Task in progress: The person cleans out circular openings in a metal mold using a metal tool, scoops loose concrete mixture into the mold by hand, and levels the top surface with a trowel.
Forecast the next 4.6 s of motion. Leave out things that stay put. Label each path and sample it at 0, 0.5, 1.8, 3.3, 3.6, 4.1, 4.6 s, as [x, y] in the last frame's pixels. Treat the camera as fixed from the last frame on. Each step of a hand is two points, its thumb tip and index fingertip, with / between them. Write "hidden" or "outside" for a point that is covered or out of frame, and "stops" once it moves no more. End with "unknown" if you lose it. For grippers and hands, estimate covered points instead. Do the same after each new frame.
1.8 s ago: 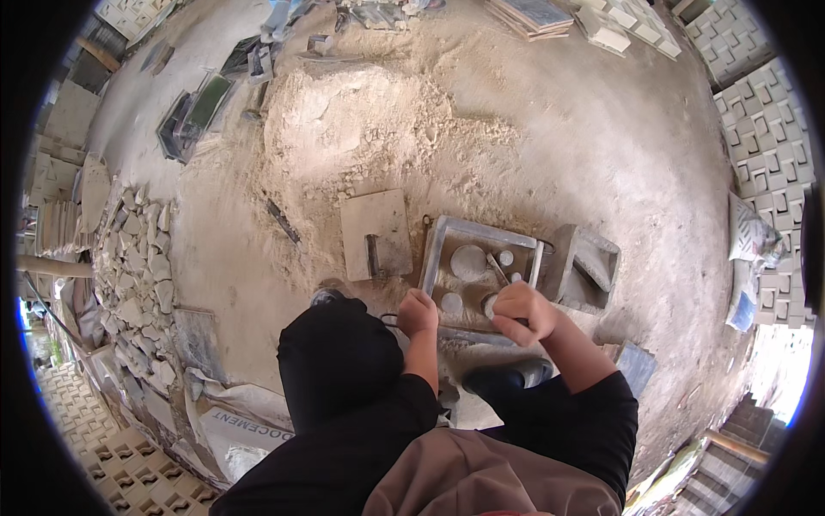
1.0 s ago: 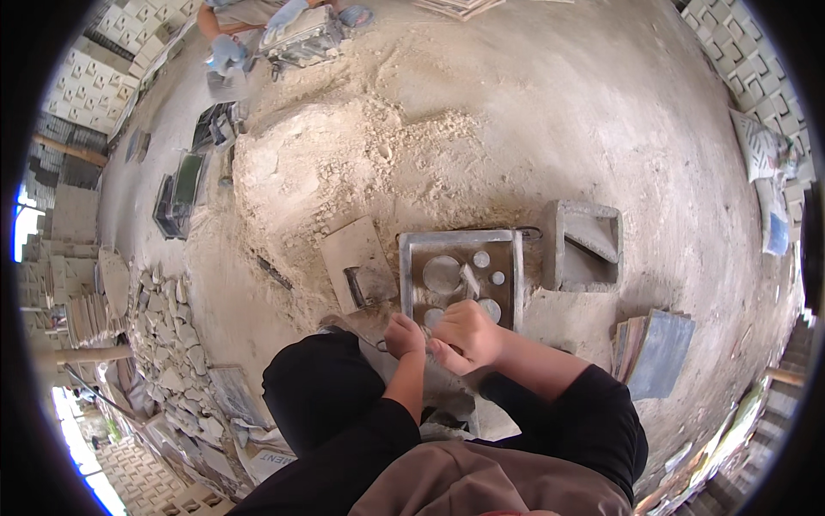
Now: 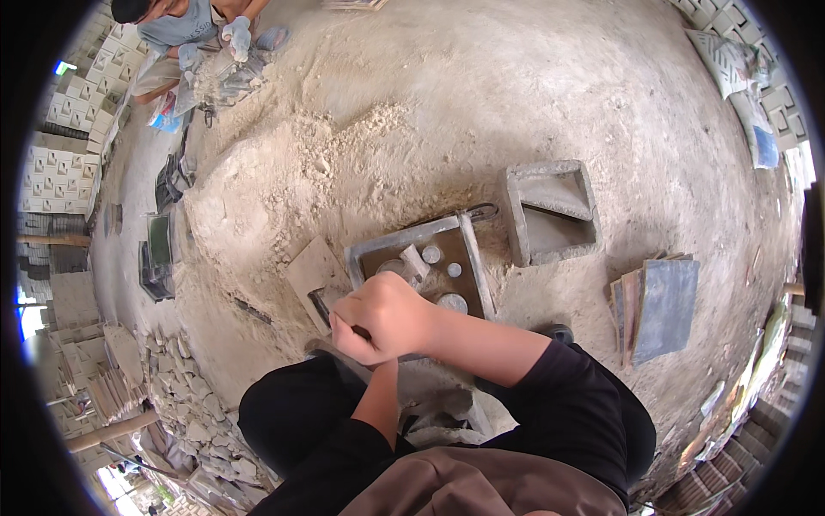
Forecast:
metal tamping tool with flat head: [410, 275] [371, 290] [475, 247] [471, 248] [462, 252] [449, 245] [455, 250]
left hand: [360, 314]/[371, 311] [362, 323]/[371, 327] [365, 325]/[376, 331] stops
right hand: [340, 314]/[363, 321] [341, 283]/[374, 290] [522, 199]/[502, 235] [518, 211]/[527, 250] [489, 230]/[501, 253] [462, 218]/[474, 237] [472, 222]/[480, 245]

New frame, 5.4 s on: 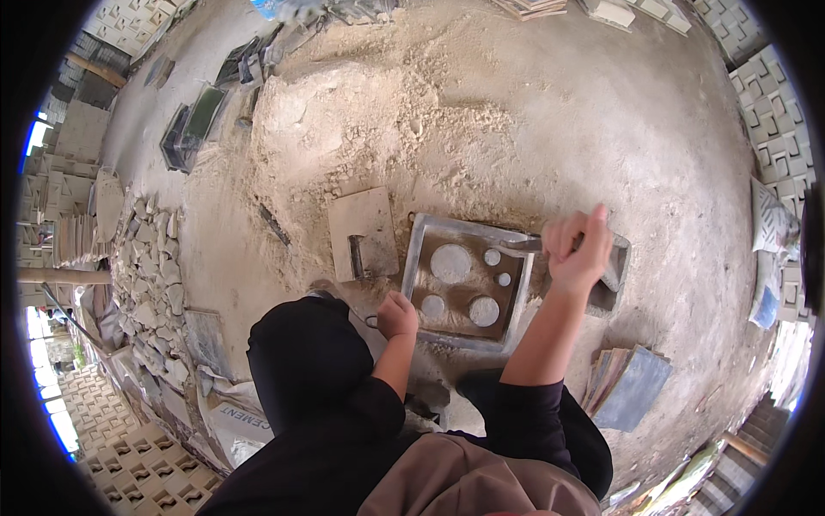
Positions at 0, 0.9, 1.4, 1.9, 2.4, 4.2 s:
metal tamping tool with flat head: [534, 245] [483, 246] [471, 242] [489, 248] [514, 247] [464, 254]
left hand: [393, 295]/[399, 304] [402, 291]/[407, 303] stops
right hand: [596, 209]/[563, 252] [529, 195]/[512, 244] [510, 188]/[505, 228] [545, 209]/[532, 244] [577, 230]/[555, 260] [466, 203]/[476, 242]

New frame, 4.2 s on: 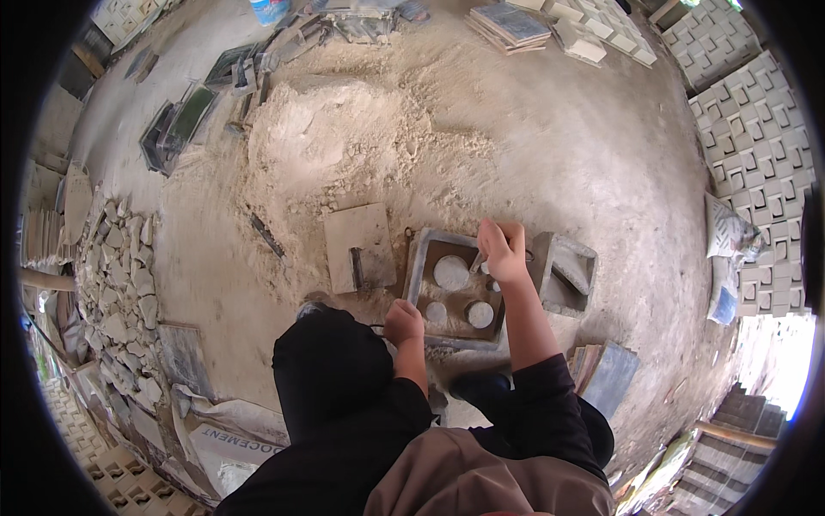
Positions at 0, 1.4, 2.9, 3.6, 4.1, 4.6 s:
metal tamping tool with flat head: [480, 259] [500, 294] [497, 293] [515, 275] [520, 272] [507, 258]
right hand: [482, 218]/[489, 249] [528, 281]/[524, 311] [544, 280]/[525, 305] [557, 263]/[541, 291] [575, 250]/[554, 271] [539, 233]/[534, 255]

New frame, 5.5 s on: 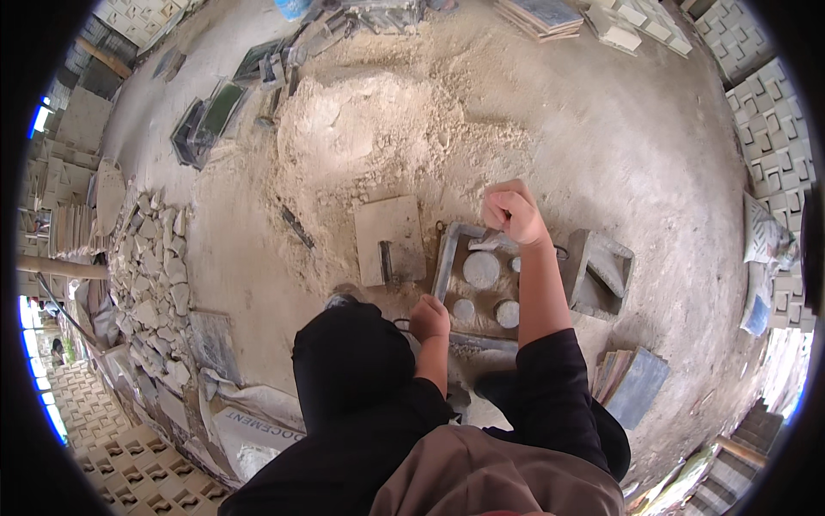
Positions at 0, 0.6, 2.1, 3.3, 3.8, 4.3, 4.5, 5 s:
metal tamping tool with flat head: [491, 237] [469, 236] [437, 296] [492, 328] [511, 350] [507, 353] [508, 342] [495, 321]
left hand: [427, 295]/[430, 306] [427, 293]/[430, 307] [433, 296]/[437, 306] [427, 285]/[431, 294] [416, 284]/[415, 288] [439, 328]/[436, 310] [433, 324]/[424, 308] [456, 328]/[439, 313]
right hand: [490, 201]/[507, 220] [493, 181]/[482, 219] [414, 353]/[434, 340] [514, 312]/[512, 335] [548, 319]/[532, 348] [559, 335]/[537, 358] [562, 324]/[541, 348] [541, 289]/[535, 318]

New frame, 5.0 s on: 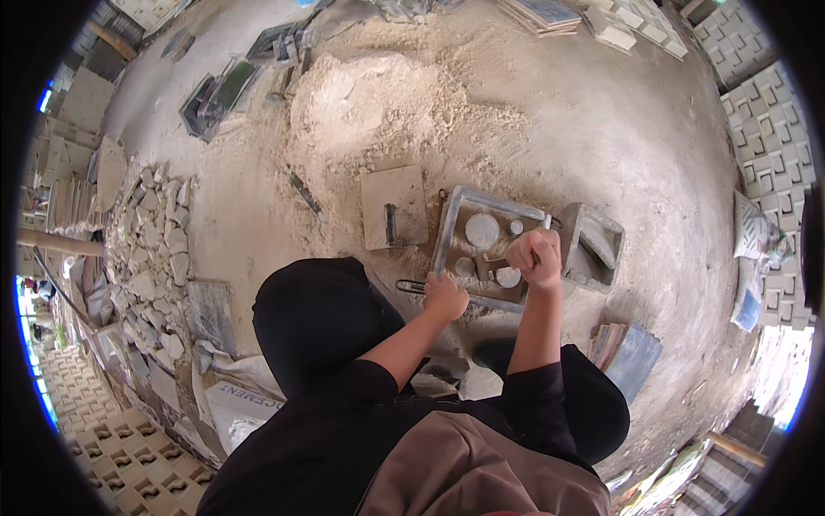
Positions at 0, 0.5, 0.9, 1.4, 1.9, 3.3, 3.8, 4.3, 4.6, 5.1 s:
metal tamping tool with flat head: [503, 263] [510, 249] [475, 234] [444, 241] [440, 247] [445, 312] [475, 274] [504, 249] [492, 242] [520, 242]
left hand: [460, 290]/[443, 276] [471, 298]/[460, 285] [473, 302]/[463, 287] [475, 308]/[464, 292] [454, 280]/[446, 276] [435, 258]/[439, 271] [440, 262]/[442, 274] stops
right hand: [544, 231]/[539, 262] [576, 221]/[545, 246] [503, 189]/[503, 223] [447, 203]/[468, 225] [434, 216]/[456, 240] [455, 361]/[466, 353] [516, 261]/[537, 271] [529, 202]/[538, 235] [513, 190]/[519, 218] [553, 190]/[552, 212]

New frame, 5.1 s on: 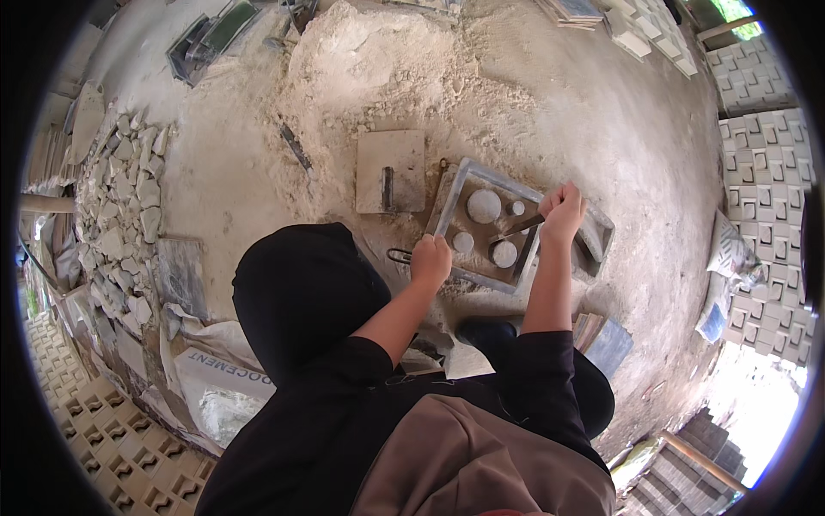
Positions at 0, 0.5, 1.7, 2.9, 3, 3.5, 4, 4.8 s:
metal tamping tool with flat head: [526, 224] [544, 232] [560, 251] [558, 277] [550, 267] [545, 285] [519, 289] [528, 299]
left hand: [438, 236]/[436, 247] [439, 248]/[437, 247] [437, 248]/[432, 245] [431, 238]/[423, 242] [426, 235]/[417, 238] [435, 240]/[428, 243] [438, 245]/[433, 248] [449, 246]/[439, 247]
right hand: [566, 179]/[562, 200] [588, 194]/[579, 214] [614, 224]/[599, 240] [594, 261]/[574, 265] [590, 254]/[570, 258] [586, 269]/[571, 292] [520, 303]/[519, 307] [557, 320]/[548, 332]

